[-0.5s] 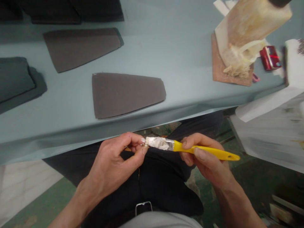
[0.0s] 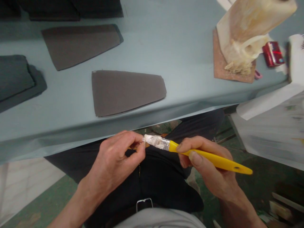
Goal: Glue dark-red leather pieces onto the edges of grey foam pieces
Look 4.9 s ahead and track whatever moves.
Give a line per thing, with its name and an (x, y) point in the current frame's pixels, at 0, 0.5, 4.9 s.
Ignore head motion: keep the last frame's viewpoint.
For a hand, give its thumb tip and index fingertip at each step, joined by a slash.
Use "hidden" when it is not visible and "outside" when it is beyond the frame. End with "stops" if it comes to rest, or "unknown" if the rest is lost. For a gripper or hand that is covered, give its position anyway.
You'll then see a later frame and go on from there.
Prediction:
yellow-handled glue brush: (195, 153) (266, 161) outside
left hand: (139, 143)/(143, 148) (130, 139)/(127, 144) unknown
right hand: (188, 153)/(175, 155) (272, 165)/(244, 167) outside/(293, 40)

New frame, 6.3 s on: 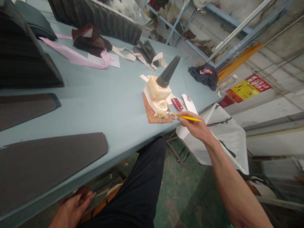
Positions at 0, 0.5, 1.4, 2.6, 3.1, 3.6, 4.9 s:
yellow-handled glue brush: (186, 117) (165, 156) (143, 185) (125, 167) (76, 146) (21, 128) (25, 133)
left hand: (94, 196)/(92, 200) (92, 206)/(91, 205) (82, 214)/outside (73, 221)/(79, 209) outside outside/(10, 178) outside/(9, 183)
right hand: (178, 118)/(176, 117) (163, 157)/(161, 151) (143, 187)/(141, 178) (129, 159)/(126, 165) (70, 141)/(78, 144) (5, 127)/(29, 128) (11, 139)/(25, 139)

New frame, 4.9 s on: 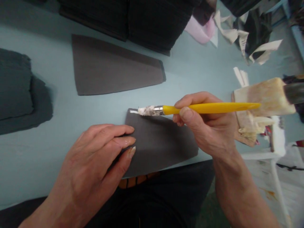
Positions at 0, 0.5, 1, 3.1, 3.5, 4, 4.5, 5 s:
yellow-handled glue brush: (199, 109) (222, 117) (268, 129) (302, 156) (282, 157) (206, 213) (200, 205) (244, 199)
grey tapered foam piece: (159, 141) (155, 142) hidden (151, 140) (161, 142) (159, 140) (161, 142) (161, 138)
right hand: (178, 109)/(175, 111) (206, 117)/(197, 116) (244, 124)/(233, 125) (271, 145)/(261, 145) (250, 150)/(234, 145) (166, 212)/(165, 214) (172, 206)/(170, 205) (215, 196)/(207, 188)

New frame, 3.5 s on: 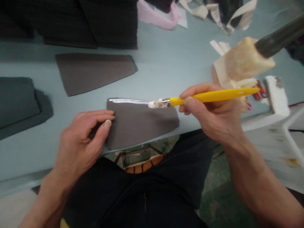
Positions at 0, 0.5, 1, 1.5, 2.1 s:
yellow-handled glue brush: (203, 98) (145, 144) (151, 146) (183, 136) (178, 134)
left hand: (108, 125)/(113, 121) (100, 127)/(113, 116) (103, 127)/(113, 116) (114, 129)/(114, 117) (113, 131)/(122, 125)
right hand: (181, 100)/(178, 102) (123, 151)/(123, 152) (133, 152)/(133, 152) (164, 139)/(162, 138) (161, 141)/(159, 137)

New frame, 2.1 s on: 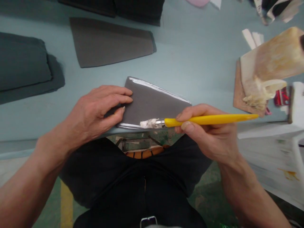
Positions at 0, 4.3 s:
yellow-handled glue brush: (199, 120) (222, 139)
left hand: (124, 110)/(133, 107) (121, 108)/(127, 102)
right hand: (178, 126)/(175, 122) (245, 140)/(224, 140)

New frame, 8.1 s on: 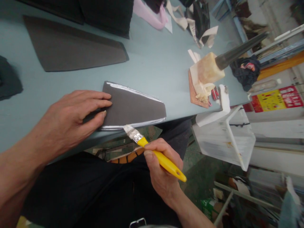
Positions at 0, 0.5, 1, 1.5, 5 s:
yellow-handled glue brush: (154, 153) (147, 155) (139, 157) (126, 158) (198, 127)
grey tapered foam piece: (132, 107) (130, 108) (129, 108) (129, 108) (138, 113)
left hand: (107, 113)/(113, 105) (103, 112)/(114, 108) (95, 113)/(115, 108) (91, 114)/(114, 108) outside
right hand: (147, 149)/(146, 153) (136, 152)/(135, 157) (129, 153)/(128, 157) (112, 158)/(112, 162) (209, 129)/(196, 126)

